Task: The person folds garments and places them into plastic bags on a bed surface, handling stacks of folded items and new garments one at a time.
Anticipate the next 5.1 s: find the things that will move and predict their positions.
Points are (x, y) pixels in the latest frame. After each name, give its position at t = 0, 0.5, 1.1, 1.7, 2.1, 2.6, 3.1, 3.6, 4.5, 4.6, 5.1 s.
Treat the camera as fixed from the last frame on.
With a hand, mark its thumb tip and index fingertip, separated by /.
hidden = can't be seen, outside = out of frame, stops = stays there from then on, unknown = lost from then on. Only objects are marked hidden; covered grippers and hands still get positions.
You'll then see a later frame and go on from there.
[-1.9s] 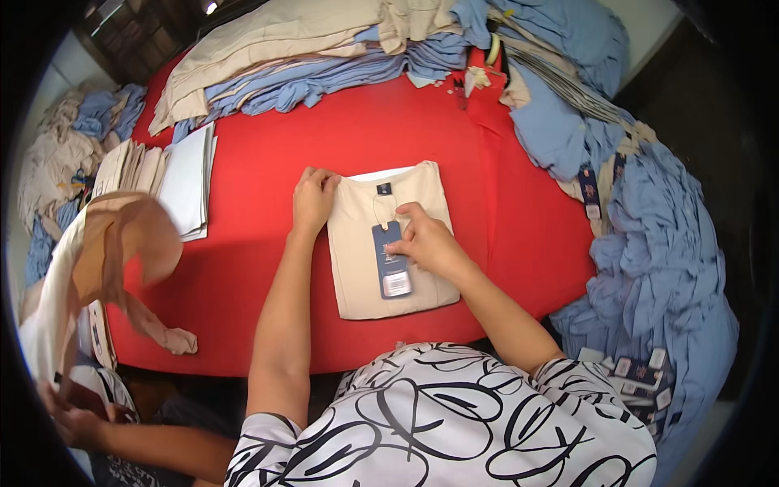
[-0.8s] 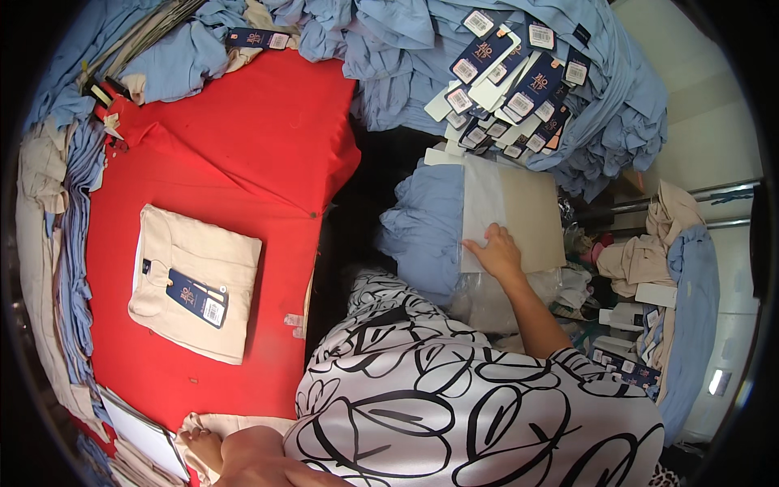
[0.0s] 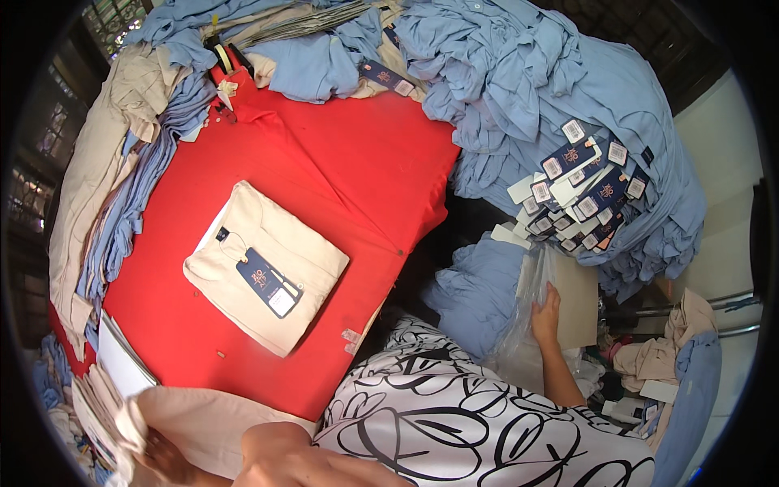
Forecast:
clear plastic bag: hidden hidden hidden (477, 287) (377, 250) (302, 211) (229, 208) (228, 245) (185, 289) (188, 284) (217, 274)
white and tan cardboard sheet: hidden hidden hidden (478, 284) (372, 244) (295, 207) (218, 207) (216, 244) (175, 290) (177, 286) (210, 275)
left hand: outside (465, 338)/(469, 326) (476, 361)/(477, 347) (459, 293)/(463, 272) (340, 256)/(330, 235) (257, 248)/(260, 229) (209, 252)/(199, 246) (194, 296)/(193, 286) (167, 347)/(152, 341) (165, 343)/(153, 339) (192, 305)/(154, 313)
right hand: (532, 303)/(546, 280) (547, 303)/(558, 287) (529, 305)/(544, 292) (549, 294)/(570, 282) (550, 298)/(556, 298) (412, 215)/(410, 197) (334, 186)/(326, 181) (289, 148)/(277, 117) (243, 185)/(239, 176) (256, 200)/(251, 188) (275, 219)/(242, 213)

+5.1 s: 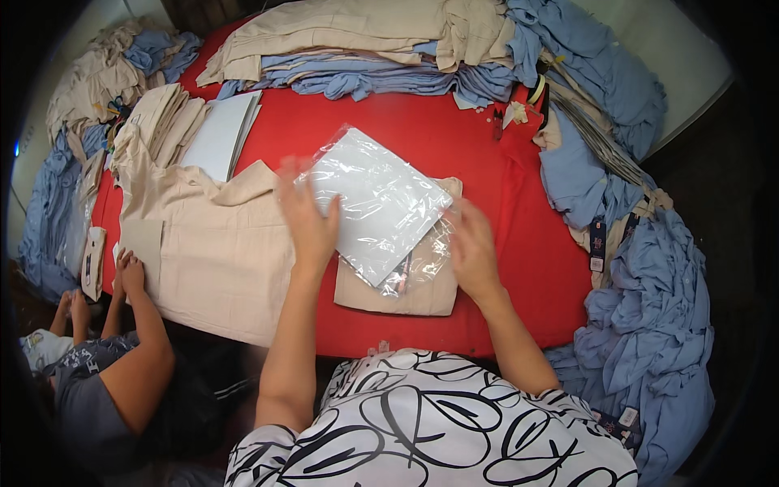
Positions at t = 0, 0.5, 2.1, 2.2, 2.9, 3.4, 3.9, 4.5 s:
clear plastic bag: (380, 209) (367, 217) (462, 291) (460, 287) (497, 231) (490, 237) (426, 222) (373, 201)
white and tan cardboard sheet: (375, 203) (361, 209) (425, 333) (421, 326) (486, 229) (478, 232) (478, 281) (479, 470)
left hand: (336, 196)/(309, 162) (392, 220)/(393, 193) (401, 315)/(442, 326) (398, 315)/(439, 325) (438, 204)/(462, 187) (413, 180)/(420, 167) (336, 167)/(341, 155) (281, 173)/(284, 165)
right hand: (454, 239)/(446, 209) (416, 270)/(408, 260) (565, 157)/(565, 148) (566, 156)/(566, 149) (581, 280)/(578, 280) (537, 314)/(540, 293) (521, 326)/(518, 315) outside

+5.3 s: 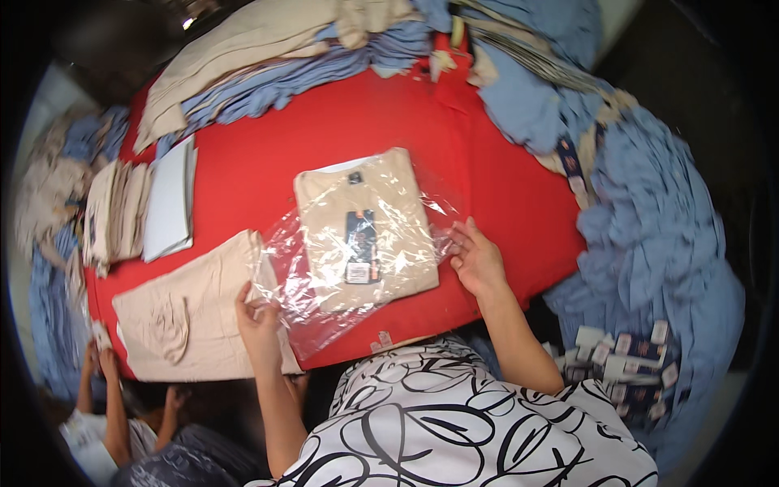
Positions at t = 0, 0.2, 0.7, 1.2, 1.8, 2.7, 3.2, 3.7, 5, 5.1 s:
clear plastic bag: (353, 258) (366, 268) (378, 280) (369, 345) (363, 353) (370, 332) (377, 324) (382, 315) (368, 243) (362, 239)
left hand: (274, 305)/(250, 285) (297, 345)/(270, 329) (351, 207)/(353, 192) (342, 334)/(326, 331) (290, 314)/(296, 315) (315, 288)/(310, 285) (330, 282)/(325, 279) (325, 282)/(320, 280) (311, 178)/(304, 177) (320, 156)/(310, 156)
right hand: (469, 226)/(457, 228) (460, 206)/(457, 204) (478, 219)/(468, 216) (427, 263)/(424, 267) (426, 283)/(419, 285) (438, 274)/(437, 269) (458, 263)/(459, 258) (438, 232)/(437, 229) (407, 152)/(408, 151) (415, 146)/(413, 145)

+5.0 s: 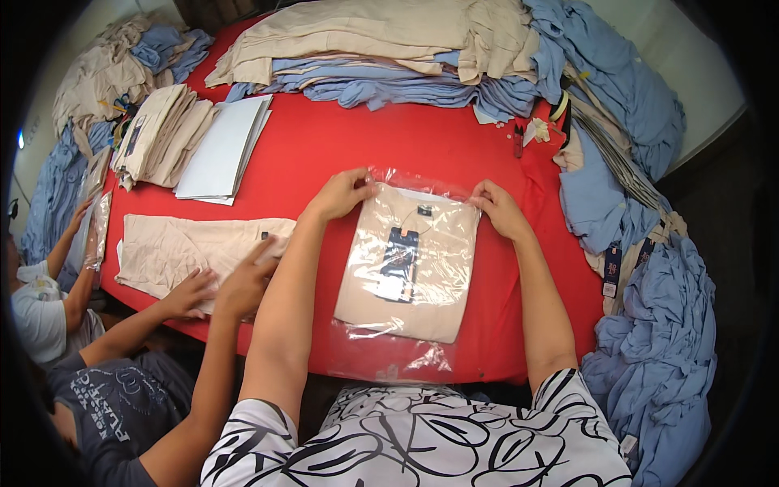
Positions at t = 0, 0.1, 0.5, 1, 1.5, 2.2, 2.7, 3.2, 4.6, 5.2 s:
folded beige shirt with navy tag: (409, 262) (406, 261) (422, 214) (417, 229) (408, 228) (418, 231) (410, 234) (409, 235) stops
clear plastic bag: (407, 274) (402, 267) (418, 213) (411, 223) (401, 223) (410, 225) (404, 232) stops
left hand: (376, 191)/(368, 186) (392, 173)/(382, 168) (516, 226)/(497, 196) (484, 283)/(491, 267) (485, 276)/(493, 257) (489, 295)/(503, 271) (474, 304)/(487, 293) (477, 299)/(483, 290) (476, 301)/(486, 291) (467, 320)/(472, 308)
right hand: (474, 202)/(475, 201) (484, 199)/(482, 197) (499, 286)/(494, 281) (487, 237)/(494, 232) (488, 243)/(496, 238) (504, 249)/(504, 248) (509, 259)/(503, 254) (507, 261)/(503, 254) (479, 291)/(469, 287) (450, 292)/(443, 284)

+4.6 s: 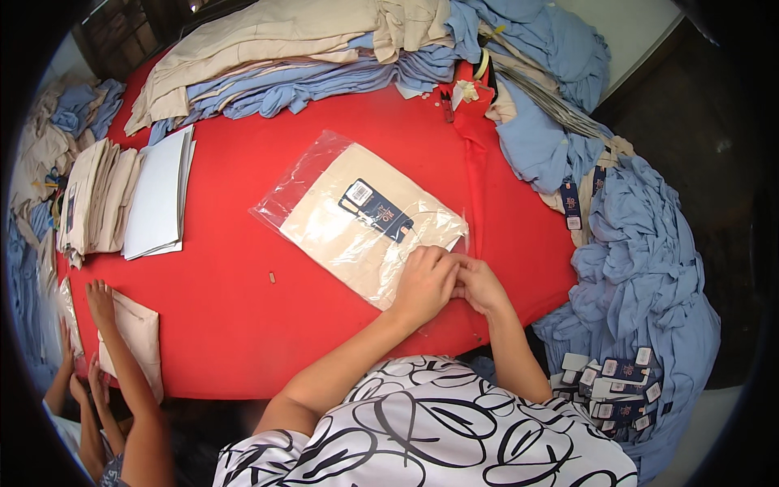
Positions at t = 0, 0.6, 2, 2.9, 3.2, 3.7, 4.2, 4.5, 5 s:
folded beige shirt with navy tag: (370, 225) (358, 235) (333, 218) (317, 199) (342, 179) (343, 198) (343, 188) stops
clear plastic bag: (363, 222) (359, 226) (356, 237) (345, 212) (364, 191) (361, 209) (369, 204) (361, 205) (360, 217)
left hand: (453, 271)/(460, 258) (450, 292)/(452, 278) (355, 308)/(340, 301) (362, 206)/(344, 179) (307, 230)/(332, 218) (337, 269)/(331, 232) (349, 268)/(350, 256) (349, 268)/(349, 261) (346, 295)/(347, 276)
right hand: (452, 261)/(440, 260) (424, 270)/(414, 264) (383, 252)/(383, 230) (387, 248)/(379, 222) (404, 237)/(363, 222) (383, 255)/(362, 236) (403, 303)/(393, 280) (335, 160)/(336, 135) (315, 170)/(322, 134)

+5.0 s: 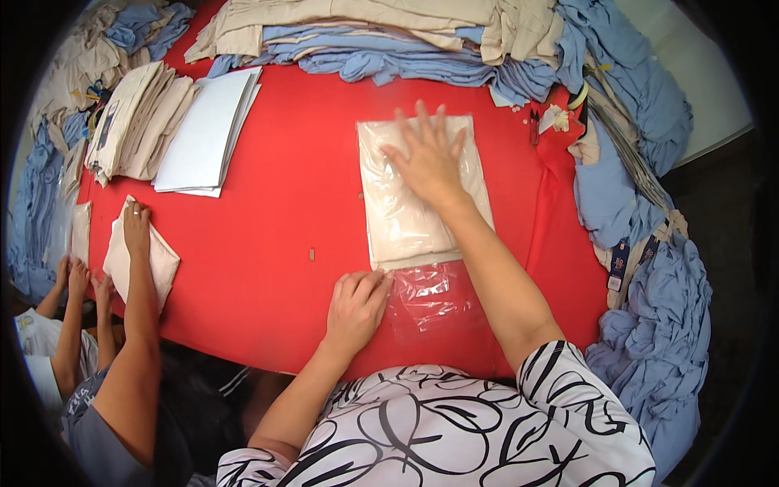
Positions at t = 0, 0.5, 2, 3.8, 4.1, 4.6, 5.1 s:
folded beige shirt with navy tag: (422, 197) (422, 197) (422, 197) (422, 197) (407, 196) (398, 225) (386, 286)
clear plastic bag: (425, 222) (426, 223) (426, 223) (400, 197) (399, 194) (406, 215) (412, 252)
left hand: (383, 292)/(390, 275) (385, 288)/(397, 259) (392, 293)/(412, 268) (382, 248)/(379, 211) (386, 255)/(380, 215) (360, 272)/(376, 241) (357, 300)/(368, 271)
right hand: (386, 153)/(403, 116) (441, 203)/(463, 171) (523, 244)/(509, 220) (410, 240)/(409, 207) (455, 211)/(458, 196) (463, 205)/(476, 192) (484, 214)/(470, 173)

